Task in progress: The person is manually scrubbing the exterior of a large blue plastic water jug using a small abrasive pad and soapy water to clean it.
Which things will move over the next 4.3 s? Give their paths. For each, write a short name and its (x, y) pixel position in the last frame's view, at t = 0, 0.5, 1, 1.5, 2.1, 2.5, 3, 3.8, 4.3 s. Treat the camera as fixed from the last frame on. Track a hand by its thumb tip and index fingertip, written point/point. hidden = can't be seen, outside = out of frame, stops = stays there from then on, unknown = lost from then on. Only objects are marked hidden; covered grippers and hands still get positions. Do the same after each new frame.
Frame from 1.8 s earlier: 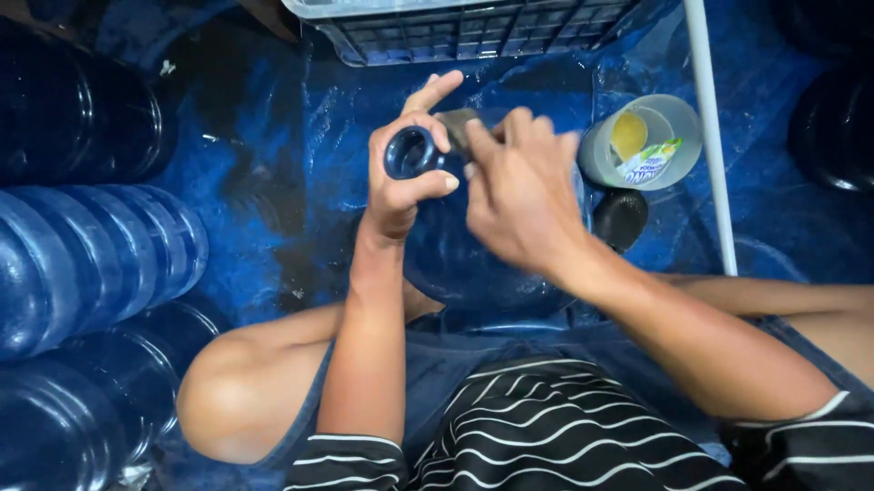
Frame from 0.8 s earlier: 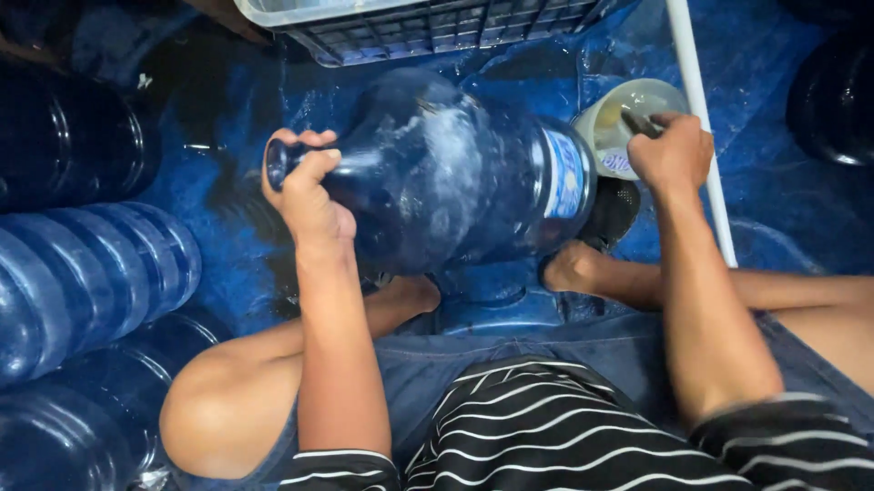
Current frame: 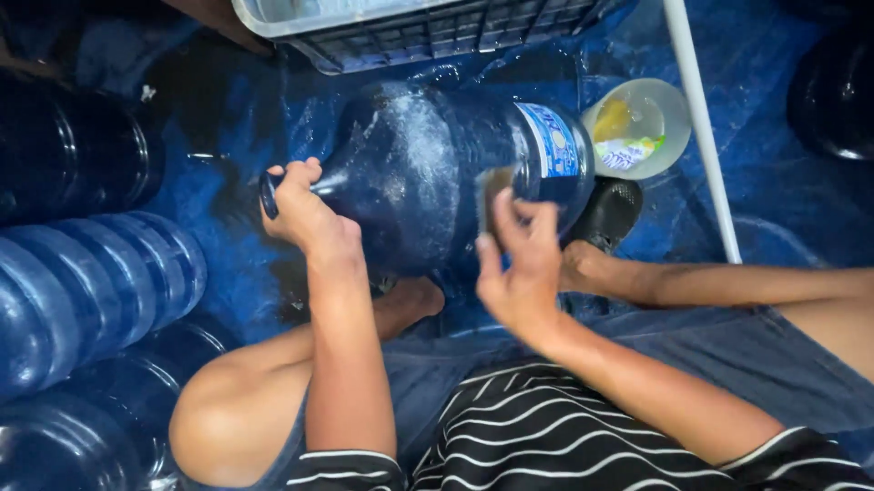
large blue plastic water jug: (437, 175) (438, 182) (441, 192) (438, 201) (434, 186) (432, 182) (433, 185) (425, 198) (423, 200)
small brown scrub brush: (494, 200) (485, 183) (520, 164) (473, 231) (512, 152) (512, 157) (485, 211) (479, 170) (476, 185)
left hand: (312, 168)/(279, 172) (328, 172)/(289, 161) (342, 178)/(305, 160) (321, 157)/(274, 199) (341, 178)/(288, 170) (328, 176)/(278, 166) (340, 180)/(292, 167) (336, 158)/(291, 155) (330, 163)/(293, 155)
right hand: (486, 238)/(498, 194) (483, 220)/(488, 174) (520, 196)/(528, 151) (462, 268)/(473, 217) (507, 185)/(521, 137) (508, 193)/(522, 146) (477, 247)/(488, 200) (488, 210)/(491, 163) (503, 217)/(485, 193)

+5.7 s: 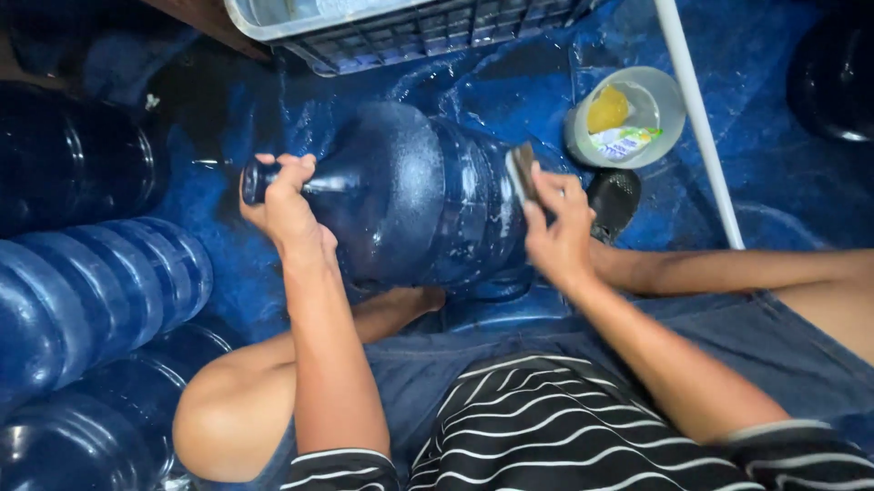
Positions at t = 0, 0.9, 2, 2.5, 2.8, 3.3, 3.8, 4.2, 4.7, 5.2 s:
large blue plastic water jug: (417, 199) (424, 195) (419, 206) (419, 207) (411, 201) (421, 182) (418, 180) (416, 193) (418, 210) (427, 202)
small brown scrub brush: (523, 173) (499, 177) (514, 165) (483, 202) (475, 216) (478, 215) (472, 196) (500, 155) (472, 157) (622, 107)
left hand: (312, 162)/(269, 159) (330, 194)/(278, 172) (324, 166)/(283, 161) (308, 171)/(268, 176) (303, 173)/(258, 179) (317, 173)/(276, 180) (317, 167)/(273, 168) (334, 170)/(286, 156) (341, 192)/(294, 169) (337, 189)/(297, 160)
right hand: (528, 204)/(530, 170) (516, 207)/(506, 181) (529, 193)/(523, 156) (513, 226)/(491, 212) (515, 232)/(483, 220) (463, 248)/(486, 206) (472, 233)/(477, 193) (516, 185)/(510, 151) (491, 191)/(479, 154) (613, 128)/(619, 116)

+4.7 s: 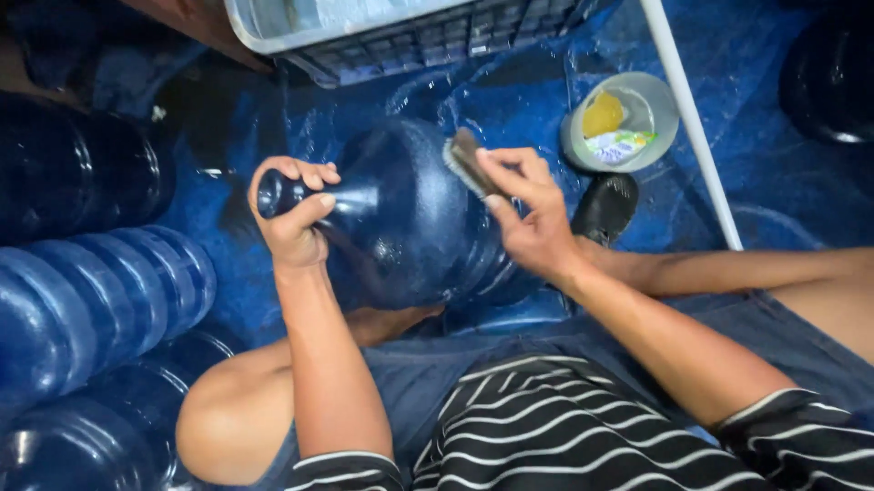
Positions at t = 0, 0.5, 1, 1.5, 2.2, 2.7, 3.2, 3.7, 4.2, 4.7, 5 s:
large blue plastic water jug: (417, 214) (425, 207) (422, 190) (423, 188) (423, 195) (423, 182) (413, 180) (418, 174) (413, 190) stops
small brown scrub brush: (468, 162) (617, 113) (584, 122) (462, 109) (503, 157) (446, 209) (489, 175) (493, 207) (479, 131) (488, 210) (460, 221)
left hand: (341, 198)/(295, 176) (337, 195)/(299, 167) (317, 164)/(277, 162) (351, 180)/(311, 165) (340, 191)/(303, 177) (320, 179)/(284, 172) (306, 182)/(276, 183) (306, 177)/(275, 179) (304, 160)/(255, 159) (294, 162)/(252, 180) (288, 161)/(248, 179)
right hand: (487, 195)/(474, 159) (609, 133)/(614, 122) (583, 146)/(600, 108) (477, 132)/(475, 100) (518, 182)/(513, 145) (473, 229)/(455, 208) (519, 198)/(498, 178) (487, 237)/(498, 204) (491, 161)/(487, 130) (523, 228)/(496, 216) (500, 251)/(469, 227)

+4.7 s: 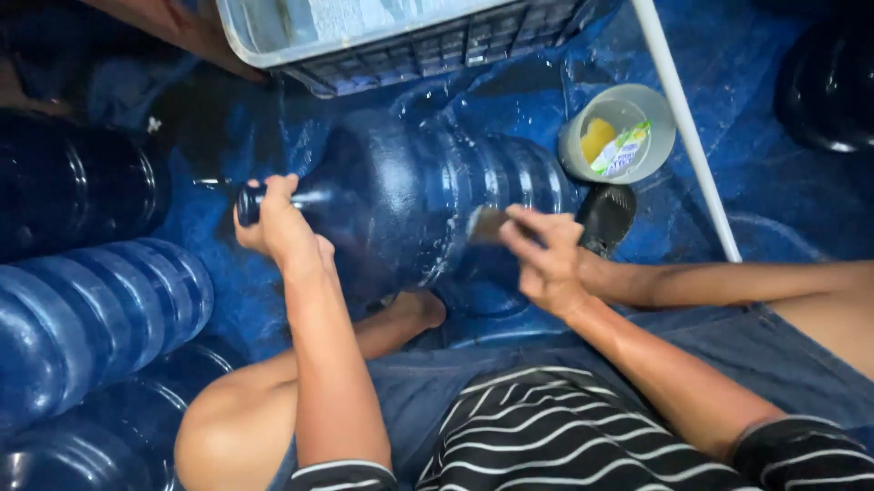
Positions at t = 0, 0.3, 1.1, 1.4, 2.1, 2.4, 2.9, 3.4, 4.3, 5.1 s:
large blue plastic water jug: (410, 205) (410, 200) (415, 216) (433, 226) (412, 224) (409, 225) (410, 222) (413, 224) (421, 231) (413, 200)
small brown scrub brush: (488, 225) (460, 237) (501, 235) (485, 158) (498, 190) (487, 191) (466, 178) (468, 175) (525, 187) (610, 130)
left hand: (292, 177)/(249, 195) (286, 176)/(245, 194) (313, 182)/(272, 186) (350, 192)/(311, 179) (315, 193)/(279, 182) (312, 194)/(278, 184) (319, 184)/(285, 188) (332, 194)/(297, 185) (313, 196)/(281, 182) (302, 189)/(242, 171)
right hand: (523, 242)/(496, 231) (501, 267)/(469, 242) (492, 264)/(505, 232) (499, 167)/(494, 155) (521, 211)/(505, 187) (510, 213)/(494, 190) (475, 210)/(474, 184) (472, 205)/(478, 173) (547, 213)/(530, 186) (610, 152)/(624, 138)

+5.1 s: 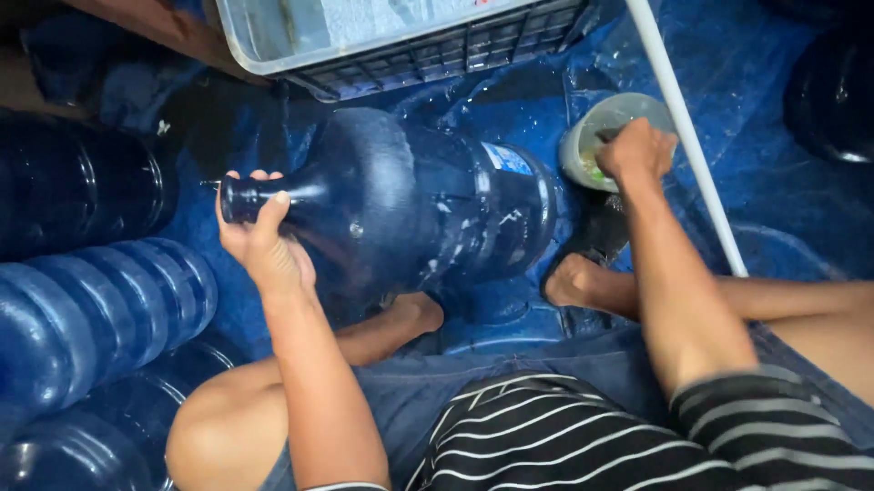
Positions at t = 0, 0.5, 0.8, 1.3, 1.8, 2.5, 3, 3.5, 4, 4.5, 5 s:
large blue plastic water jug: (403, 205) (396, 218) (395, 225) (394, 225) (398, 205) (397, 211) (405, 223) (398, 205) (393, 210) (388, 208) (388, 227)
small brown scrub brush: (608, 135) (458, 141) (453, 179) (468, 178) (476, 217) (478, 213) (471, 167) (579, 168) (607, 141) (534, 202) (500, 198)
left hand: (291, 193)/(233, 175) (297, 185)/(254, 183) (306, 191)/(265, 187) (299, 193)/(258, 185) (317, 214)/(263, 198) (314, 225)/(265, 203) (329, 239)/(283, 210) (300, 221)/(252, 198) (255, 177)/(225, 184) (262, 181)/(227, 188) (270, 193)/(232, 188)
right hand: (608, 157)/(623, 143) (480, 157)/(470, 136) (470, 213)/(459, 169) (479, 213)/(477, 173) (479, 255)/(481, 210) (476, 251)/(480, 208) (487, 195)/(478, 156) (587, 190)/(588, 160) (599, 155)/(602, 141) (533, 234)/(542, 196) (504, 231)/(507, 191)

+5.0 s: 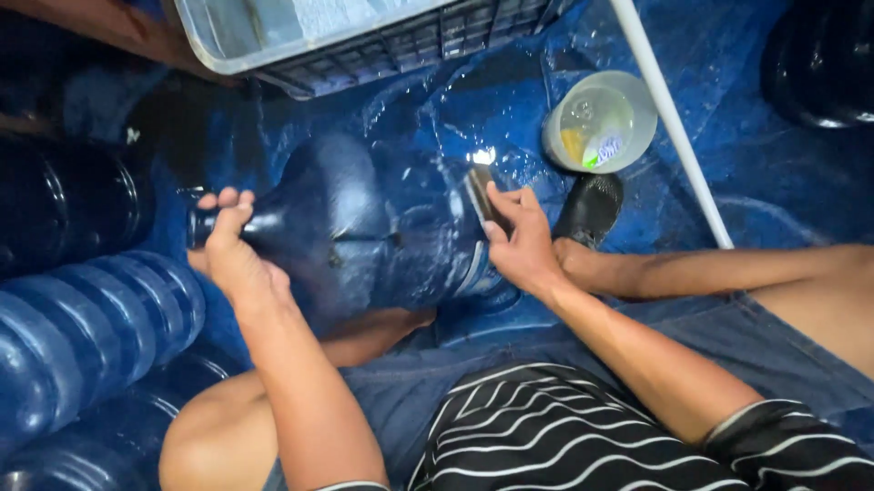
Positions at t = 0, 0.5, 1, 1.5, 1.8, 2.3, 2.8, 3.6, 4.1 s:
large blue plastic water jug: (371, 232) (376, 240) (362, 181) (366, 211) (363, 210) (365, 208) (360, 207) (369, 220) (366, 234)
small brown scrub brush: (482, 195) (513, 207) (477, 231) (471, 152) (503, 179) (457, 215) (490, 193) (477, 176) (450, 199)
left hand: (247, 206)/(207, 203) (256, 214)/(216, 208) (213, 195)/(190, 204) (251, 189)/(210, 195) (241, 182)/(203, 199) (234, 185)/(200, 220) (226, 208)/(206, 248) (248, 195)/(208, 200) (242, 202)/(202, 230)
right hand: (489, 228)/(488, 188) (518, 232)/(522, 199) (478, 263)/(482, 222) (482, 179)/(477, 144) (509, 209)/(507, 174) (487, 243)/(458, 222) (517, 228)/(495, 200) (507, 208)/(482, 176) (479, 229)/(453, 200)

